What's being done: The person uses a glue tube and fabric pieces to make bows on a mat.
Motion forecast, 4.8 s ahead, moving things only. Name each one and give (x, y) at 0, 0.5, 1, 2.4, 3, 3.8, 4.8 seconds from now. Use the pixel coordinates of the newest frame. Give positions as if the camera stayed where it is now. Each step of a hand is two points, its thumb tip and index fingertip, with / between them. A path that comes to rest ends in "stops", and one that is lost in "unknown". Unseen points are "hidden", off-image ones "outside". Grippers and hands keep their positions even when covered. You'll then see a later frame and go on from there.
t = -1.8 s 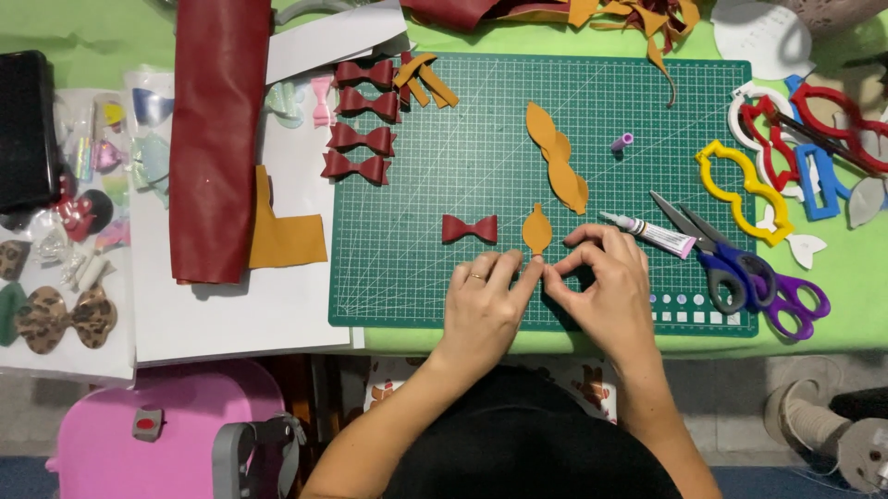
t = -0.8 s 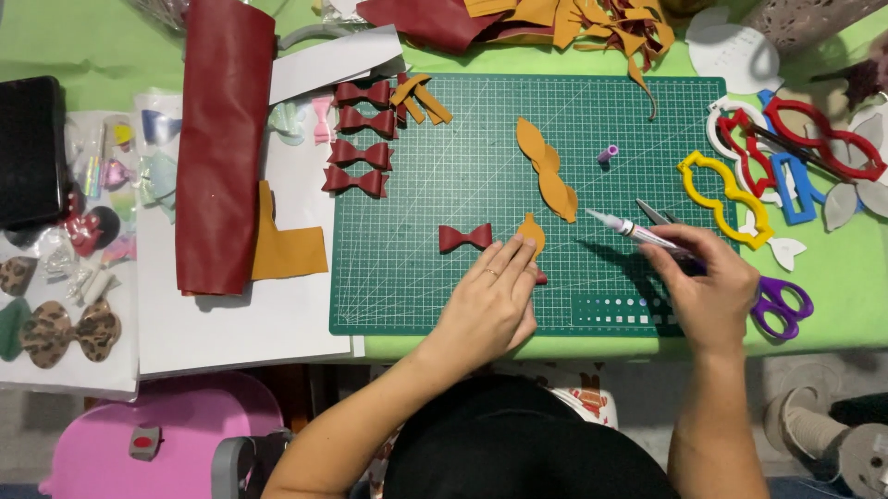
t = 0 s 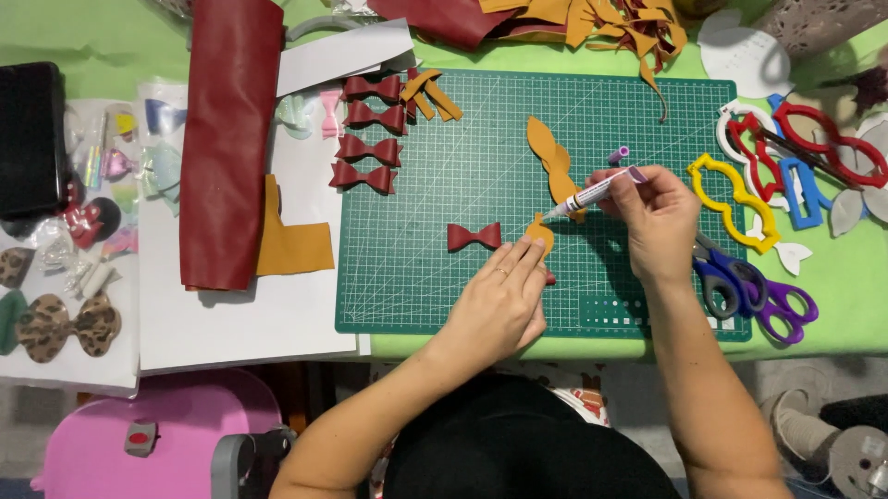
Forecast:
pink and white glue tube: (594, 193) (587, 193) (590, 192) (645, 191) stops
right hand: (611, 174)/(610, 174) (604, 173)/(604, 174) (609, 173)/(610, 173) (556, 236)/(562, 225) (545, 240)/(550, 221) (559, 240)/(552, 238) (564, 245)/(554, 244)

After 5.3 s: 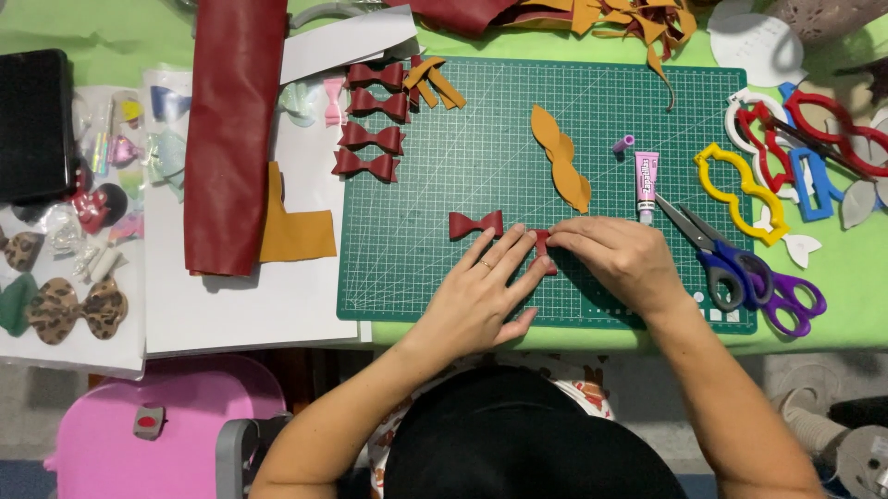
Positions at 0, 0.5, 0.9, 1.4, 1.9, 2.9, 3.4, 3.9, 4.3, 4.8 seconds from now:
left hand: (538, 309)/(549, 260) (537, 311)/(545, 248) (537, 308)/(544, 249) (534, 305)/(542, 248) (539, 285)/(540, 245) (548, 244)/(549, 237) (562, 252)/(559, 252) (559, 257)/(553, 249) (542, 255)/(532, 242) (534, 279)/(534, 248)
right hand: (565, 240)/(553, 239) (566, 243)/(552, 240) (571, 245)/(553, 243) (566, 251)/(549, 248) (567, 251)/(548, 243) (587, 265)/(582, 252) (570, 245)/(586, 221) (563, 252)/(580, 230) (553, 254)/(564, 215) (544, 246)/(550, 223)

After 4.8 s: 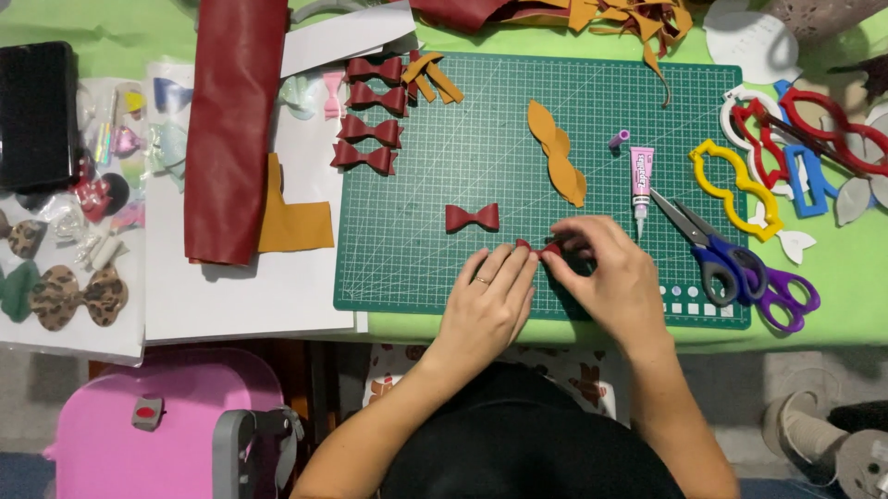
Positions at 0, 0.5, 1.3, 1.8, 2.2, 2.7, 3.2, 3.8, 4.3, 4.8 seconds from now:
pink and white glue tube: (641, 186) (641, 186) (641, 186) (635, 187) (644, 189) (566, 200) (547, 199) (549, 200) (643, 212) (649, 230)
dark red leather bow: (472, 216) (472, 216) (471, 229) (506, 227) stops
left hand: (535, 290)/(536, 260) (538, 300)/(540, 259) (458, 236)/(457, 214) (490, 240)/(487, 214) (542, 294)/(523, 242) (569, 302)/(526, 225) (567, 301)/(524, 224) (568, 301)/(527, 224) (526, 279)/(514, 244) (530, 278)/(534, 243)
right hand: (546, 257)/(551, 234) (550, 269)/(547, 261) (610, 233)/(630, 213) (633, 203)/(656, 180) (630, 206)/(645, 166) (584, 186)/(583, 178) (565, 185)/(565, 184) (562, 190)/(565, 190) (677, 212)/(688, 203) (575, 278)/(578, 254)

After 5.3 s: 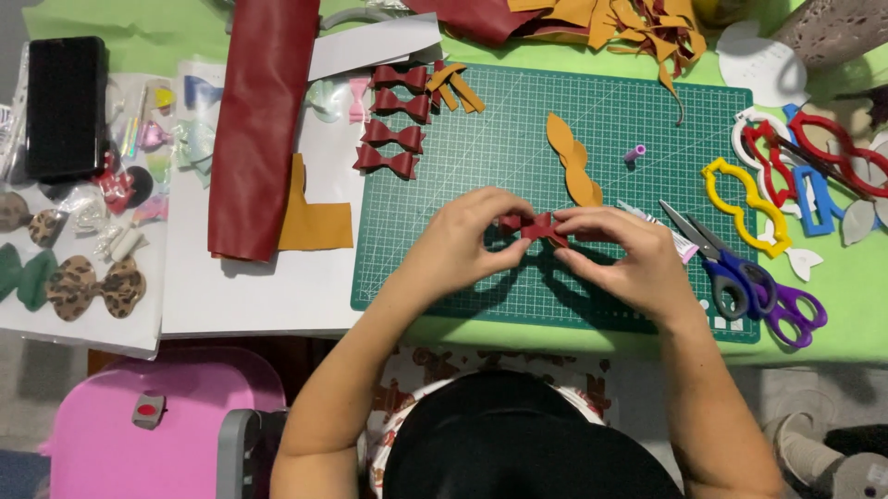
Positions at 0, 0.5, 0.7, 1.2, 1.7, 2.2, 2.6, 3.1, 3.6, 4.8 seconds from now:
red and mustard leather bow piece: (542, 230) (532, 218) stops
left hand: (528, 245)/(534, 214) (519, 229)/(526, 207) (518, 227)/(524, 206) (513, 228)/(521, 211) (510, 227)/(514, 221) (534, 264)/(532, 221) (530, 265)/(532, 222) (532, 276)/(526, 225) (525, 279)/(524, 229) (544, 277)/(529, 220)
right hand: (557, 253)/(558, 228) (544, 233)/(544, 213) (543, 232)/(542, 213) (542, 233)/(541, 218) (543, 238)/(539, 224) (553, 241)/(541, 230) (560, 230)/(552, 208) (553, 237)/(538, 229) (552, 236)/(534, 228) (579, 265)/(567, 257)

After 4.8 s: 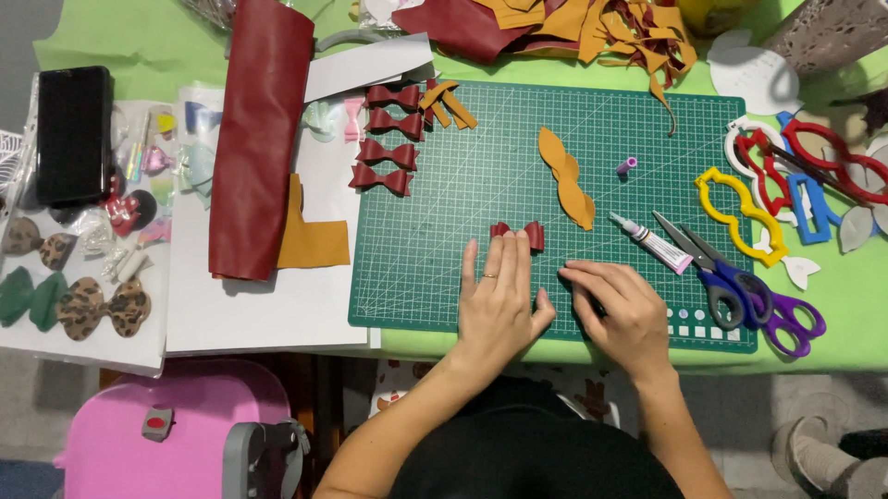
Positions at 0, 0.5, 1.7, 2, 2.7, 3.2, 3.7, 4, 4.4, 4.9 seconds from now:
red and mustard leather bow piece: (520, 237) (521, 237) (522, 237) (521, 237) (522, 236) (521, 238) (504, 235) (377, 220) (372, 210) (372, 209)
dark red leather bow: (518, 237) (518, 237) (520, 237) (519, 237) (519, 236) (518, 238) (502, 235) (376, 220) (370, 210) (372, 209)
left hand: (539, 293)/(522, 236) (532, 288)/(522, 238) (531, 288)/(524, 239) (530, 286)/(524, 239) (531, 286)/(524, 238) (517, 273)/(521, 240) (492, 240)/(495, 235) (368, 223)/(375, 219) (365, 213)/(372, 207) (485, 303)/(497, 293)
right hand: (573, 281)/(561, 273) (573, 280)/(562, 274) (574, 280)/(562, 273) (573, 281)/(562, 273) (574, 281)/(563, 274) (576, 284)/(564, 275) (570, 221)/(571, 197) (559, 218)/(561, 200) (561, 218)/(568, 202) (569, 206)/(579, 201)

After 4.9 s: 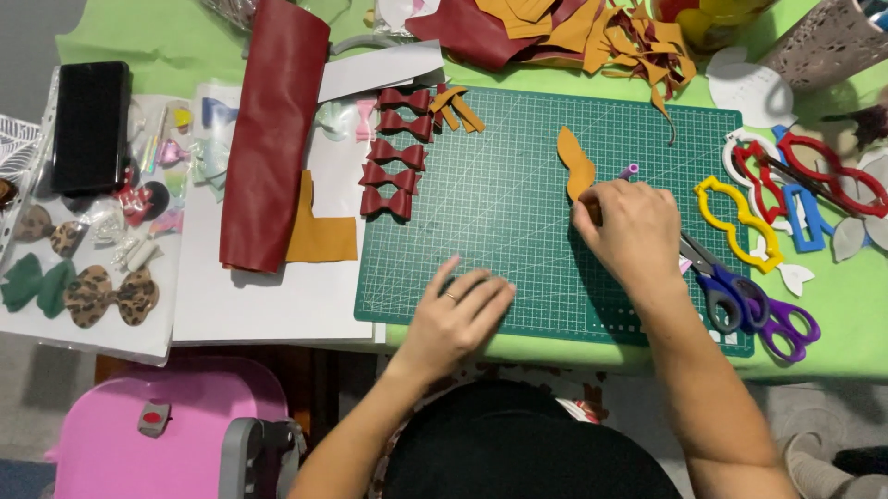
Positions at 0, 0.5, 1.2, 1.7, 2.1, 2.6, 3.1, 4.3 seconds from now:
pink and white glue tube: (684, 263) (684, 263) (664, 251) (627, 275) (611, 268) (609, 268) (619, 263) (657, 264)
mustard bow cutout with pointed ends: (580, 173) (535, 243) (557, 240) (556, 235) (554, 236) (554, 234) (553, 233) (548, 248)
left hand: (498, 296)/(510, 286) (523, 304)/(528, 286) (541, 304)/(554, 261) (530, 307)/(555, 266) (528, 303)/(560, 273) (528, 303)/(559, 273) (537, 280)/(549, 266) (539, 281)/(532, 279)
right hand: (579, 207)/(589, 202) (548, 292)/(547, 278) (666, 267)/(682, 253) (665, 264)/(661, 262) (634, 254)/(635, 256) (626, 255)/(628, 254) (658, 246)/(655, 248) (561, 279)/(564, 276)

